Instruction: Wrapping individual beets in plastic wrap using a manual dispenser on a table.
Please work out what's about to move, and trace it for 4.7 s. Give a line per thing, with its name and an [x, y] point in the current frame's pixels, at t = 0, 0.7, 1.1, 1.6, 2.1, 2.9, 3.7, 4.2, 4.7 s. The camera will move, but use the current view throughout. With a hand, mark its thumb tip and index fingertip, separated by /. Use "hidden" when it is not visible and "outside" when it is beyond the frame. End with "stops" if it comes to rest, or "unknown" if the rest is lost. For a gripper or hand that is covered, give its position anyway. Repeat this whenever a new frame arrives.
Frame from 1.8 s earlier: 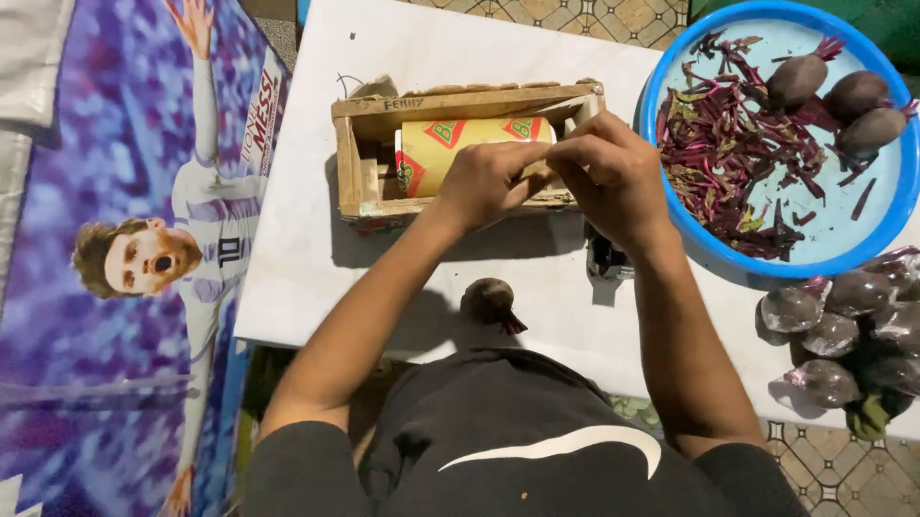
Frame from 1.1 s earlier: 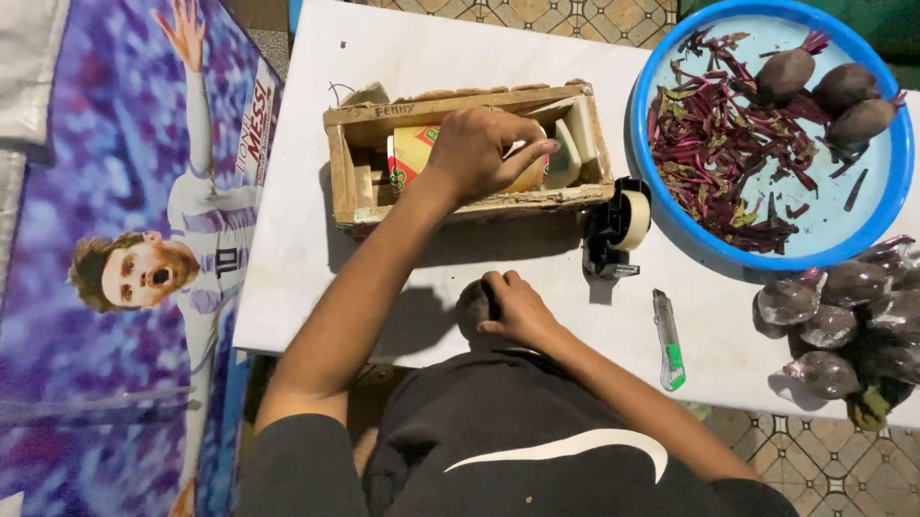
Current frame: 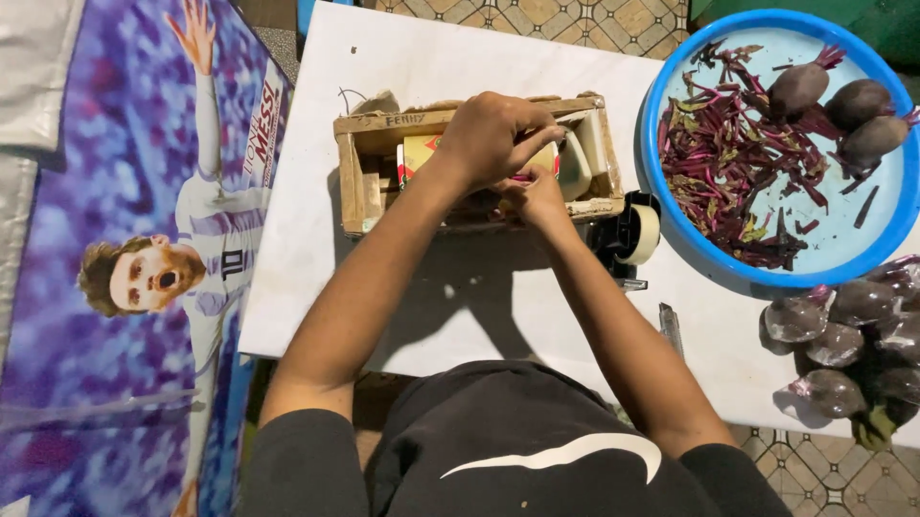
dark red beet: [496, 194] [481, 200] [477, 199] [476, 205] [490, 204] [483, 188] [485, 190] [494, 190] [492, 184]
clear plastic wrap sheet: [532, 149] [523, 140] [525, 139] [524, 140] [519, 172] [480, 197] [483, 198] [493, 203] [497, 198]
left hand: [561, 132]/[546, 142] [562, 109]/[548, 119] [564, 107]/[550, 119] [566, 108]/[552, 116] [558, 138]/[553, 142] [526, 241]/[513, 250] [480, 237]/[438, 212] [518, 188]/[498, 191] [506, 193]/[478, 182]
right hand: [486, 178]/[508, 177] [490, 187]/[495, 202] [477, 199]/[482, 190] [478, 182]/[461, 197] [502, 160]/[479, 193] [517, 180]/[482, 202] [493, 172]/[494, 198] [497, 201]/[504, 178] [562, 214]/[547, 214]

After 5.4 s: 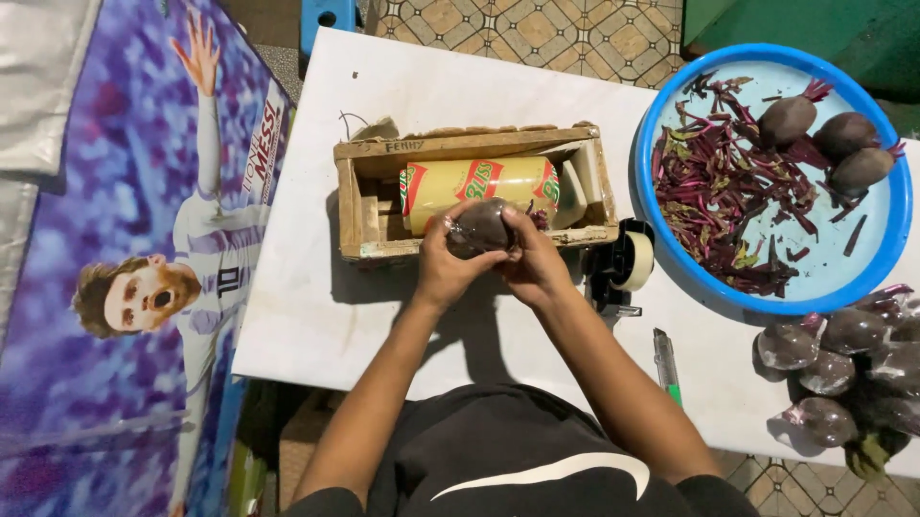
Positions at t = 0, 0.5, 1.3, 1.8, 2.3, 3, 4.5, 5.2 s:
dark red beet: [482, 228] [497, 231] [493, 244] [494, 265] [502, 275] [490, 293] [497, 297] [493, 307]
green utility knife: [667, 369] [667, 369] [667, 369] [667, 369] [667, 369] [667, 369] [493, 245] [611, 231]
clear plastic wrap sheet: [482, 228] [494, 224] [493, 239] [493, 259] [492, 267] [487, 274] [479, 273] [493, 277]
left hand: [510, 257]/[472, 198] [490, 231]/[490, 245] [505, 271]/[477, 216] [498, 296]/[453, 254] [499, 253]/[492, 269] [491, 272]/[484, 276] [495, 275]/[495, 282] [490, 286]/[491, 286]
right hand: [503, 203]/[489, 215] [494, 242]/[508, 205] [515, 268]/[510, 254] [505, 259]/[495, 253] [493, 295]/[507, 256] [643, 352]/[655, 340] [510, 248]/[504, 233] [637, 243]/[635, 230]

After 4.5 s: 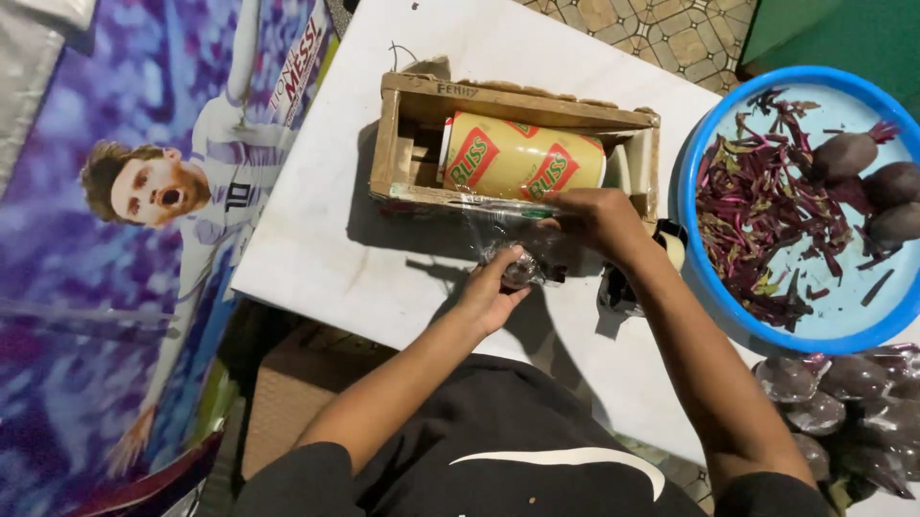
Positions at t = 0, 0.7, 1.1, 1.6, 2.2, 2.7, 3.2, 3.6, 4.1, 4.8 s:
dark red beet: [519, 269] [513, 278] [506, 304] [530, 325] [584, 302] [583, 297] [574, 304] [567, 312] [554, 325] [554, 312]
green utility knife: [535, 213] [654, 226] [736, 263] [665, 349] [669, 380] stops
clear plastic wrap sheet: [506, 241] [520, 247] [500, 284] [531, 317] [583, 294] [583, 294] [574, 299] [568, 303] [557, 318] [561, 302]
left hand: [524, 246]/[519, 254] [516, 256]/[515, 256] [512, 302]/[507, 292] [543, 337]/[524, 300] [594, 307]/[585, 287] [555, 270]/[577, 281] [572, 302]/[586, 272] [574, 284]/[573, 285] [570, 296]/[580, 291] [569, 248]/[583, 245]
right hand: [548, 221]/[545, 204] [675, 244]/[674, 232] [744, 284]/[751, 278] [667, 365]/[653, 383] [629, 363]/[647, 348] [580, 321]/[599, 265] [533, 321]/[568, 272] [529, 327]/[564, 281] [515, 332]/[550, 290] [527, 323]/[559, 288]

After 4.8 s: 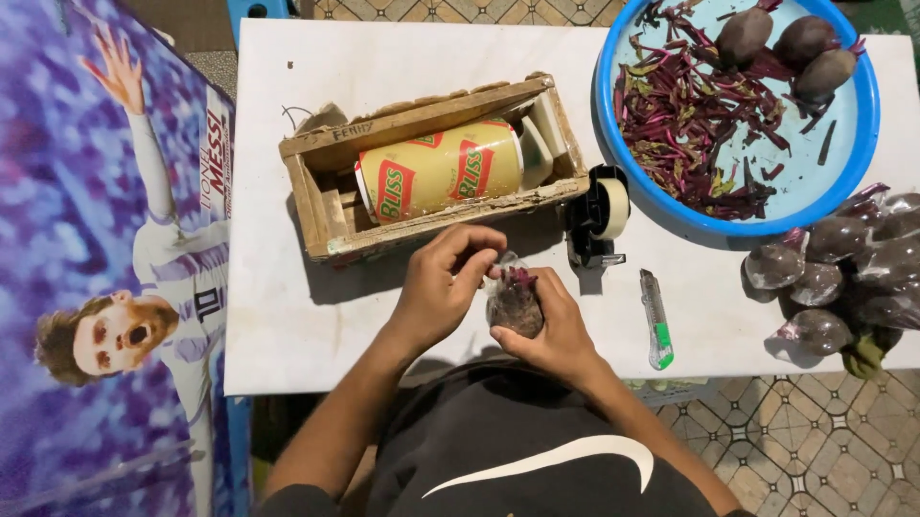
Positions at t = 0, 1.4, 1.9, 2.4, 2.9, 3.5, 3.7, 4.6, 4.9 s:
dark red beet: [515, 307] [500, 329] [509, 328] [519, 340] [523, 346] [514, 314] [529, 320] [527, 321] [509, 306]
clear plastic wrap sheet: [512, 299] [499, 324] [508, 323] [516, 332] [521, 341] [514, 308] [527, 314] [527, 318] [509, 306]
left hand: [492, 251]/[503, 243] [474, 253]/[476, 259] [471, 290]/[478, 303] [487, 278]/[497, 281] [496, 313]/[518, 298] [498, 262]/[511, 254] [522, 275]/[527, 271] [518, 258]/[524, 256] [491, 267]/[501, 270]
right hand: [493, 328]/[511, 282] [479, 355]/[496, 307] [494, 353]/[502, 307] [508, 362]/[509, 317] [511, 366]/[507, 325] [528, 349]/[523, 292] [585, 319]/[505, 282] [556, 282]/[511, 267] [526, 342]/[522, 268]

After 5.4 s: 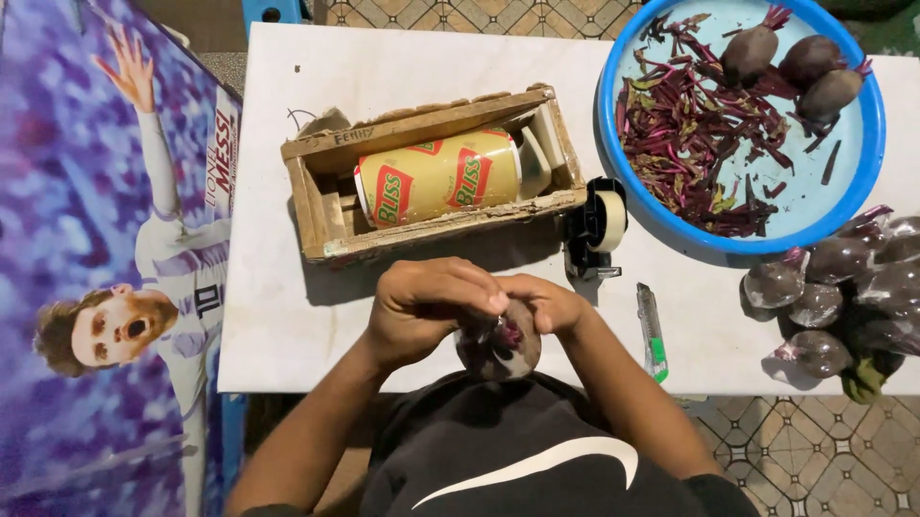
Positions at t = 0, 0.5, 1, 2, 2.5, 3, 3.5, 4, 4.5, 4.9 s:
dark red beet: [499, 342] [489, 277] [485, 275] [598, 201] [631, 182] [667, 166] [664, 174] [659, 174] [655, 173] [676, 197]
clear plastic wrap sheet: [499, 339] [489, 277] [482, 275] [598, 201] [631, 182] [667, 166] [664, 174] [659, 174] [655, 173] [676, 197]
left hand: [492, 319]/[497, 313] [465, 269]/[471, 269] [466, 258]/[459, 254] [603, 210]/[589, 167] [640, 201]/[617, 149] [676, 189]/[650, 140] [672, 198]/[651, 149] [669, 197]/[645, 147] [652, 177]/[639, 141] [681, 200]/[670, 156]
right hand: [548, 331]/[481, 305] [461, 304]/[507, 253] [460, 287]/[506, 251] [595, 280]/[659, 254] [587, 281]/[605, 261] [630, 285]/[622, 268] [621, 261]/[614, 268] [608, 286]/[597, 295] [596, 308]/[588, 311] [703, 276]/[730, 225]

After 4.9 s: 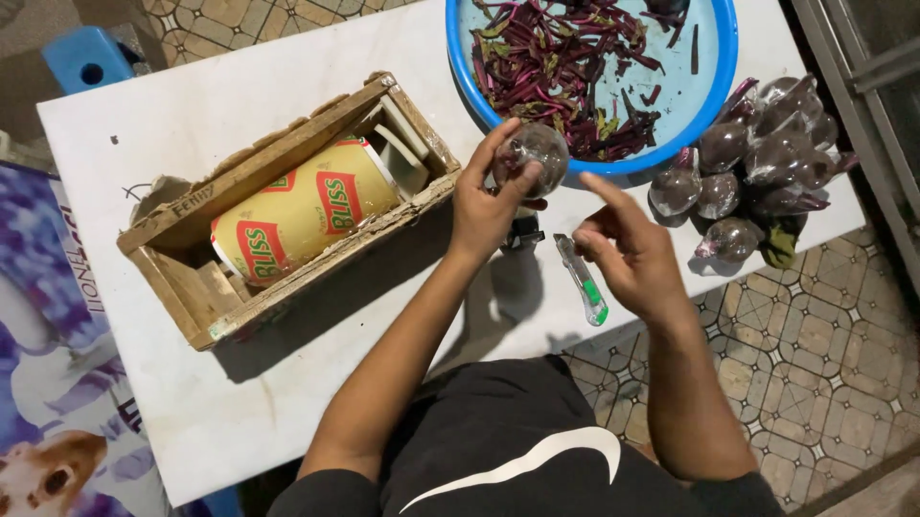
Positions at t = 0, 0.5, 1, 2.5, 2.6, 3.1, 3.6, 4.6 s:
dark red beet: [530, 159] [518, 201] [518, 220] [511, 239] [508, 233] [516, 265] [506, 299] [499, 308]
clear plastic wrap sheet: [530, 159] [518, 201] [518, 220] [511, 239] [508, 233] [515, 262] [500, 303] [494, 305]
left hand: [535, 162]/[510, 118] [541, 213]/[520, 154] [546, 233]/[532, 174] [526, 265]/[507, 191] [535, 283]/[495, 191] [476, 272]/[457, 230] [474, 270]/[475, 259] [457, 306]/[452, 275]
right hand: [581, 230]/[586, 173] [554, 211]/[529, 162] [547, 229]/[527, 177] [569, 194]/[558, 165] [558, 180]/[558, 154] [531, 314]/[500, 227] [516, 353]/[479, 257] [480, 346]/[481, 266]

